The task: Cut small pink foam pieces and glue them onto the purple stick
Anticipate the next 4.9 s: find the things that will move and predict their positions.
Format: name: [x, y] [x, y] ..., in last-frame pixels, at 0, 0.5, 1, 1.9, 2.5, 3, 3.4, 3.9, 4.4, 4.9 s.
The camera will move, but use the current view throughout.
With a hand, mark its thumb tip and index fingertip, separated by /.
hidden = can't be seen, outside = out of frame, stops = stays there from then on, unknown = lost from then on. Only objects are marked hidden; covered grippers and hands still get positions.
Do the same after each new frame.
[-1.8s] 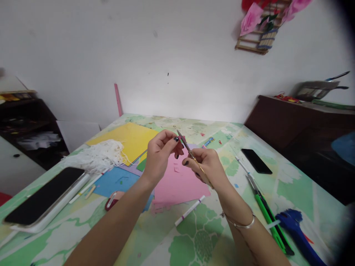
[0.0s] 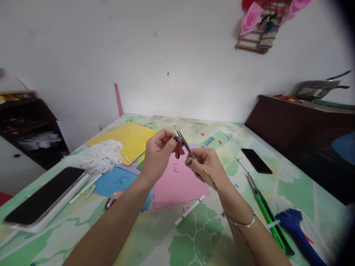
gold-handled scissors: [193, 156] [193, 156] [192, 157] [211, 147] [215, 148] [210, 150] [195, 174] [189, 187] [186, 190] [185, 197]
small pink foam piece: [180, 139] [179, 139] [179, 140] [194, 149] [195, 149] [193, 151] [181, 178] [179, 192] [176, 192] [170, 186]
left hand: [180, 138]/[177, 142] [179, 140]/[177, 142] [178, 139]/[178, 142] [184, 154]/[193, 153] [188, 155]/[196, 151] [188, 155]/[193, 153] [180, 180]/[180, 178] [181, 193]/[177, 191] [179, 193]/[176, 193] [171, 188]/[170, 190]
right hand: [181, 161]/[191, 167] [179, 161]/[192, 167] [178, 162]/[192, 168] [198, 147]/[194, 151] [199, 150]/[198, 153] [195, 151]/[194, 156] [184, 175]/[185, 177] [181, 188]/[181, 191] [178, 191]/[179, 195] [176, 203]/[184, 211]

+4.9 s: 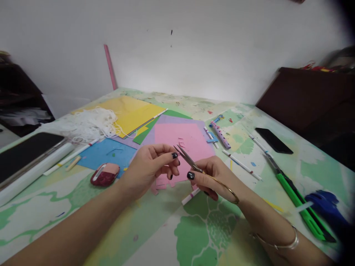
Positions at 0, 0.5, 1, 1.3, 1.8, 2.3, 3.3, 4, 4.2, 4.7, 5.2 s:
right hand: [186, 175]/[196, 187] [183, 183]/[200, 186] [182, 180]/[199, 185] [182, 180]/[202, 185] [181, 181]/[205, 183] [179, 181]/[202, 184] [177, 180]/[199, 184] stops

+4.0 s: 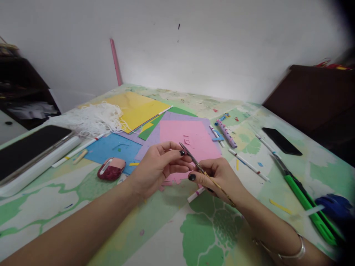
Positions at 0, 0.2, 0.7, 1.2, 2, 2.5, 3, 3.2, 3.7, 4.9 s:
gold-handled scissors: [201, 169] [201, 169] [201, 170] [201, 170] [201, 170] [202, 168] [209, 160] stops
small pink foam piece: [185, 151] [185, 151] [186, 152] [186, 152] [186, 152] [186, 153] [192, 164] [193, 166] stops
left hand: [187, 153]/[183, 152] [187, 153]/[184, 153] [187, 154]/[184, 153] [187, 154]/[184, 152] [187, 154]/[183, 153] [187, 154]/[184, 154] [194, 163]/[191, 165] [195, 167]/[192, 168] stops
right hand: [185, 179]/[204, 183] [186, 179]/[204, 183] [186, 178]/[204, 183] [186, 178]/[205, 184] [186, 177]/[203, 184] [186, 175]/[203, 182] [194, 164]/[194, 165] [195, 168]/[195, 169] stops

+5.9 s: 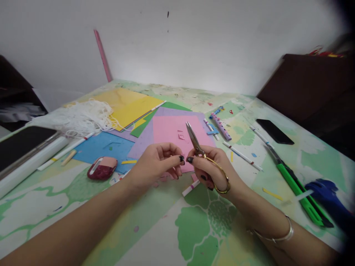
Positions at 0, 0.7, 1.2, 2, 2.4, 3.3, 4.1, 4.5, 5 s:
gold-handled scissors: [200, 153] [198, 158] [202, 152] [200, 162] [196, 161] stops
small pink foam piece: [185, 159] [185, 166] [187, 160] [177, 150] [175, 148] [176, 152] stops
left hand: [184, 159]/[182, 159] [185, 167]/[183, 167] [187, 160]/[186, 162] [176, 152]/[178, 153] [176, 151]/[177, 151] [174, 155]/[179, 152] stops
right hand: [188, 158]/[190, 163] [188, 167]/[188, 166] [189, 158]/[191, 160] [186, 167]/[199, 171] [185, 168]/[201, 173] [188, 167]/[200, 170] stops

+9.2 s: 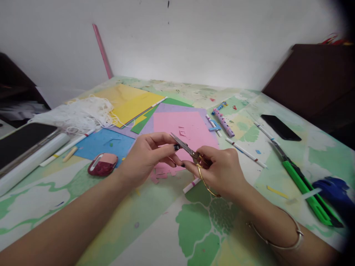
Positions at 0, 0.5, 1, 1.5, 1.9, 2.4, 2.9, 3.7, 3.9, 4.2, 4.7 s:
gold-handled scissors: [197, 157] [201, 150] [203, 151] [205, 152] [204, 152] [206, 148] [201, 153] [197, 157] stops
small pink foam piece: [179, 146] [177, 144] [184, 151] [188, 157] [188, 157] [188, 158] [189, 161] [179, 144] [178, 145] [179, 146] [180, 146]
left hand: [180, 147]/[181, 146] [177, 144]/[179, 146] [183, 149]/[184, 150] [187, 156]/[189, 159] [187, 157]/[189, 161] [186, 159]/[186, 161] [188, 162]/[188, 164] [179, 147]/[177, 148] [178, 148]/[177, 147] [179, 147]/[180, 148] [180, 148]/[181, 149]
right hand: [185, 161]/[199, 166] [188, 153]/[204, 163] [190, 159]/[188, 156] [189, 165]/[194, 163] [186, 164]/[194, 164] [192, 157]/[193, 160] [193, 165]/[192, 162] [191, 164]/[199, 167] [189, 164]/[197, 168] stops

